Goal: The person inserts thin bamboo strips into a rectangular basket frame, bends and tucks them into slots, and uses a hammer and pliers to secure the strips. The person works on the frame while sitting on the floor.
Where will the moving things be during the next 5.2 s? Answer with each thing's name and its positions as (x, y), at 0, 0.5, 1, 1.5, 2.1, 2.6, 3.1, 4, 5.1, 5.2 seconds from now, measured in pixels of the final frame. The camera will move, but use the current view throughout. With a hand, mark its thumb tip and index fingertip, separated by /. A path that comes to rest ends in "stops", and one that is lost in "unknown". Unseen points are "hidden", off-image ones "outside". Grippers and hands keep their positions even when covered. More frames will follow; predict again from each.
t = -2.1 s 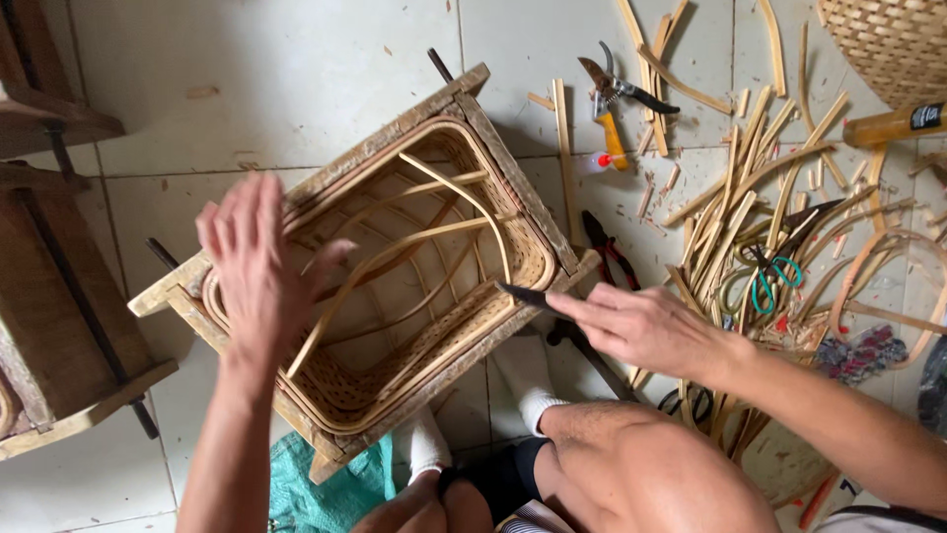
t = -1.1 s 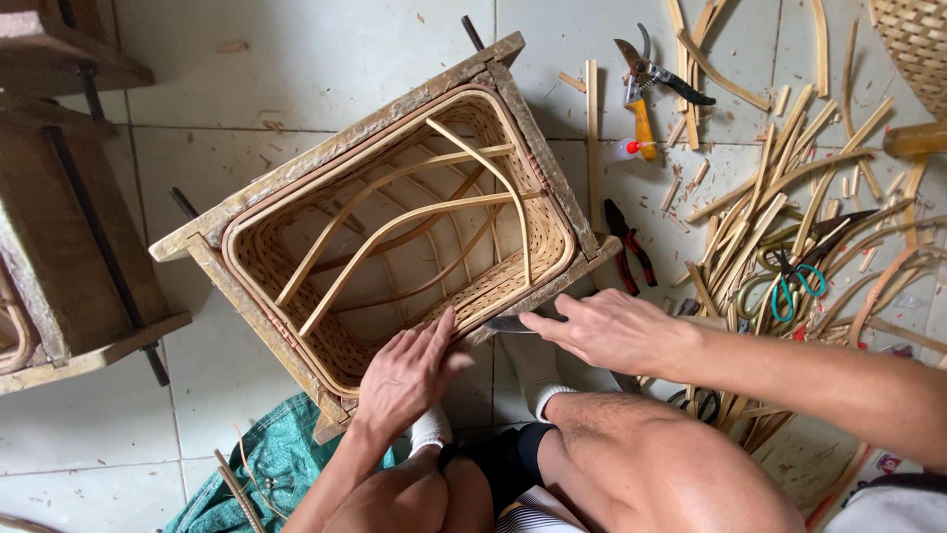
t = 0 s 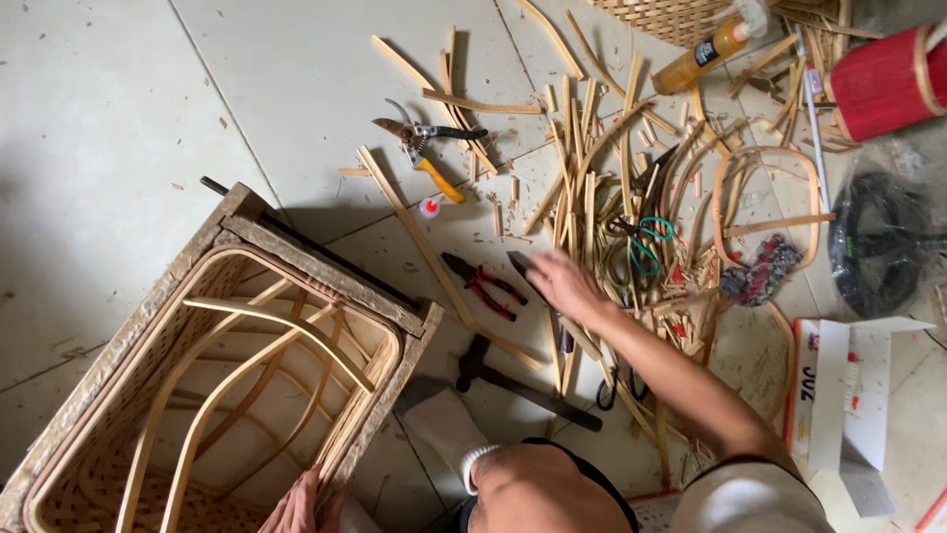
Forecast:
woven basket in wooden frame: (215, 415) (233, 428) (228, 407) (254, 405) (230, 407) (232, 430) (253, 411) (239, 401) (240, 426) (247, 431)
curved bamboo strip: (481, 105) (486, 98) (271, 316) (287, 350) (274, 371) (283, 379) (236, 351) stops
darker curved bamboo strip: (447, 81) (447, 81) (447, 81) (447, 81) (447, 81) (447, 81) (451, 89) (189, 397) (245, 441) (251, 447)
left hand: (340, 489)/(314, 463) (335, 508)/(325, 473) (345, 496)/(321, 459) (355, 495)/(331, 462) (186, 349)/(174, 299) (177, 368)/(180, 319) (171, 408)/(88, 387) outside/(256, 505) (112, 456)/(120, 393) (107, 454)/(118, 393)
right hand: (530, 275)/(528, 254) (439, 86)/(439, 71) (266, 289)/(230, 259) (246, 330)/(226, 305) (217, 345)/(203, 325) (206, 374)/(191, 347) (422, 49)/(426, 42) (173, 384)/(132, 363) (153, 430)/(126, 406) (172, 438)/(144, 416)

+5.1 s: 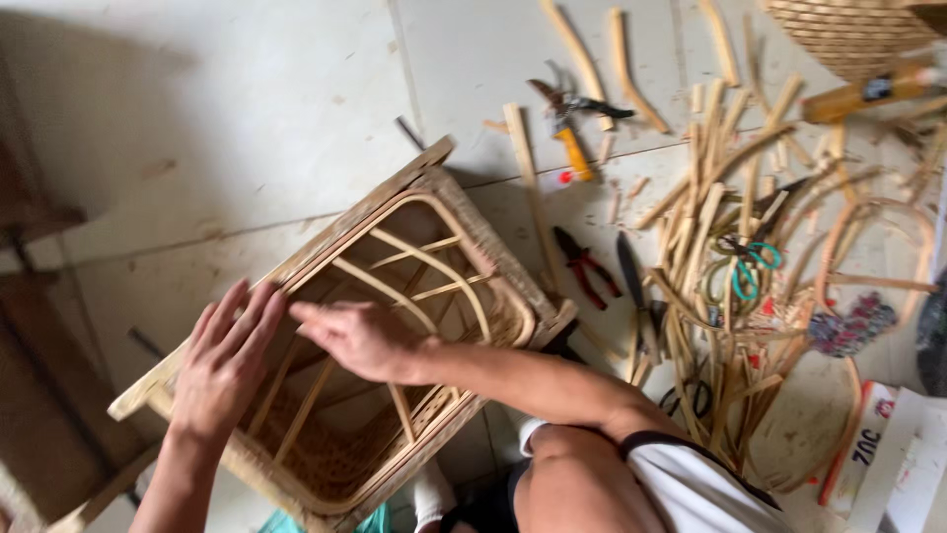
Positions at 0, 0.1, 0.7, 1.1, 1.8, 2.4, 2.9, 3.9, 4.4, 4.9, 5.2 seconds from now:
woven basket in wooden frame: (363, 348) (366, 355) (363, 353) (373, 325) (392, 285) (397, 285) (399, 280) (381, 302) (385, 296) (389, 293) (391, 288)
hammer: (601, 366) (601, 366) (601, 366) (601, 366) (601, 366) (601, 366) (601, 366) (601, 366) (619, 350) (548, 396) (480, 422)
darker curved bamboo strip: (377, 363) (378, 369) (382, 304) stops
curved bamboo strip: (580, 56) (580, 56) (567, 39) (596, 73) (360, 324) (361, 328) (368, 342) (356, 333) stops
left hand: (254, 345)/(281, 290) (251, 342)/(278, 290) (345, 468)/(325, 441) (391, 484)/(370, 454) (418, 451)/(396, 423) (259, 319)/(226, 284) (257, 319)/(264, 274) (401, 477)/(413, 440) (398, 464)/(412, 428) (404, 460)/(419, 422) (352, 456)/(319, 433)
right hand: (299, 331)/(278, 303) (310, 343)/(288, 316) (538, 31)/(552, 7) (580, 5)/outside (322, 306)/(305, 275) (322, 305)/(307, 272) (310, 315)/(295, 289) (609, 316)/(609, 302) (610, 357)/(609, 345) (555, 383)/(536, 350) (521, 407)/(489, 373)

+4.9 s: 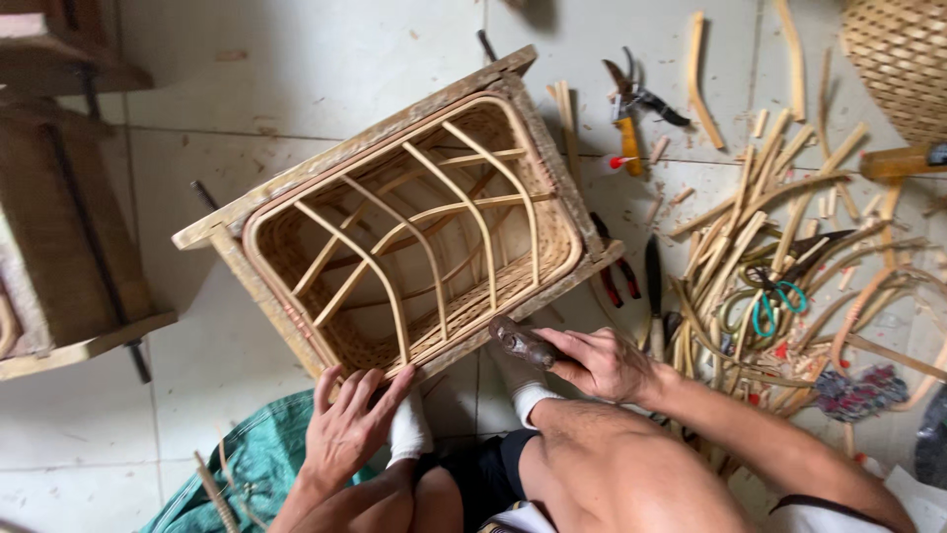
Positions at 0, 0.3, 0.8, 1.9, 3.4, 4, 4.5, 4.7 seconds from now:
woven basket in wooden frame: (410, 237) (414, 230) (433, 226) (413, 248) (415, 241) (404, 236) (380, 218) (390, 209)
hammer: (545, 352) (428, 358) (237, 315) (344, 141) (331, 162) (552, 28) (520, 39) (537, 48)
left hand: (384, 400)/(408, 366) (337, 380)/(312, 347) (300, 341)/(305, 319) (289, 113)/(295, 177) (314, 198)/(282, 187) (271, 163)/(271, 144) (317, 336)/(319, 331) (320, 343)/(308, 333)
right hand: (549, 364)/(539, 327) (510, 377)/(487, 335) (335, 336)/(312, 299) (383, 180)/(365, 136) (361, 198)/(347, 150) (540, 74)/(545, 72) (511, 71)/(514, 75) (521, 70)/(524, 73)

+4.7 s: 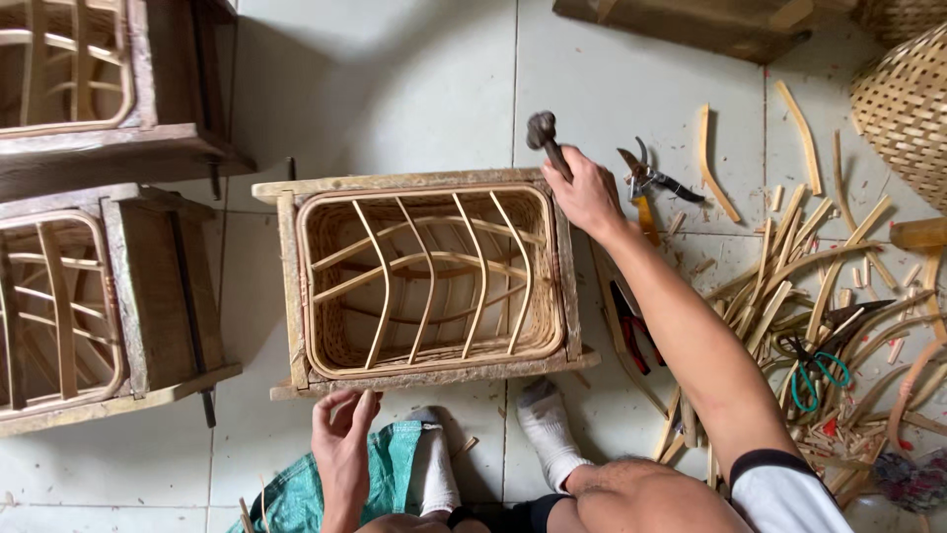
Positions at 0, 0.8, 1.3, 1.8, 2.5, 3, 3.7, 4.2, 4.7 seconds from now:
woven basket in wooden frame: (429, 281) (433, 255) (454, 259) (443, 264) (441, 257) (453, 251) (460, 245) stops
hammer: (553, 152) (611, 292) (635, 306) (552, 217) (594, 397) (545, 406) (479, 414) (408, 332) (375, 262)
left hand: (361, 403)/(351, 394) (344, 281)/(317, 246) (378, 301)/(359, 266) (401, 391)/(377, 361) (414, 403)/(385, 356) (421, 393)/(390, 348) (392, 387)/(396, 356) (424, 406)/(403, 365) (422, 382)/(403, 349)
right hand: (544, 165)/(547, 166) (596, 299)/(599, 294) (624, 317)/(619, 311) (560, 233)/(556, 235) (599, 414)/(592, 384) (554, 420)/(536, 377) (503, 432)/(479, 393) (427, 354)/(408, 318) (390, 282)/(375, 252)

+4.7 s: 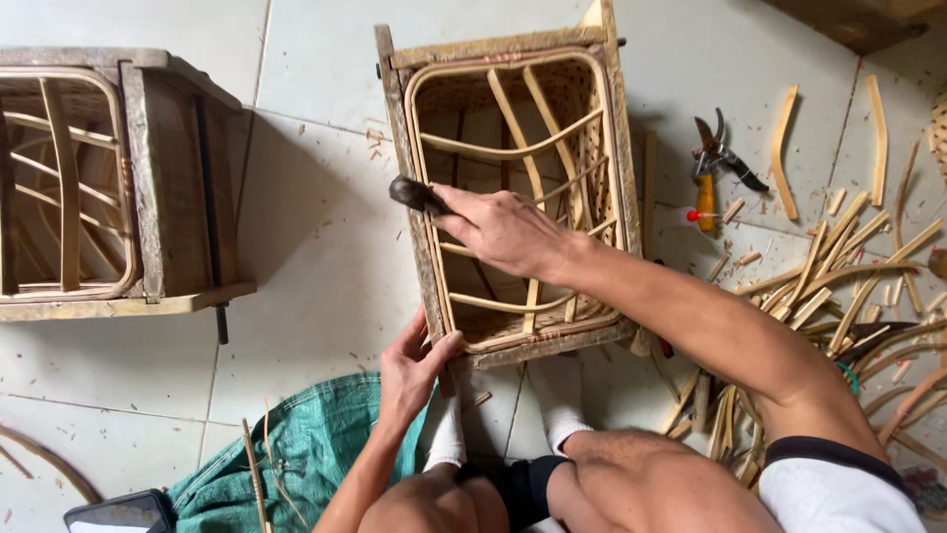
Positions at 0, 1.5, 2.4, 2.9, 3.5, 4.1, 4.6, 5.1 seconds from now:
woven basket in wooden frame: (515, 200) (497, 204) (498, 200) (504, 201) (504, 206) (506, 207) (498, 216) (469, 221)
hammer: (429, 200) (509, 396) (566, 376) (576, 375) (663, 434) (633, 407) (640, 420) (640, 420)
left hand: (452, 336)/(432, 298) (399, 350)/(394, 325) (478, 375)/(477, 334) (481, 373)/(478, 330) (518, 349)/(510, 339) (510, 346)/(501, 341) (413, 273)/(397, 244) (392, 284)/(375, 258)
right hand: (444, 225)/(430, 188) (515, 417)/(502, 373) (554, 397)/(549, 351) (572, 392)/(567, 352) (635, 420)/(637, 397) (604, 396)/(605, 379) (660, 368)/(665, 352) (670, 326)/(683, 302)

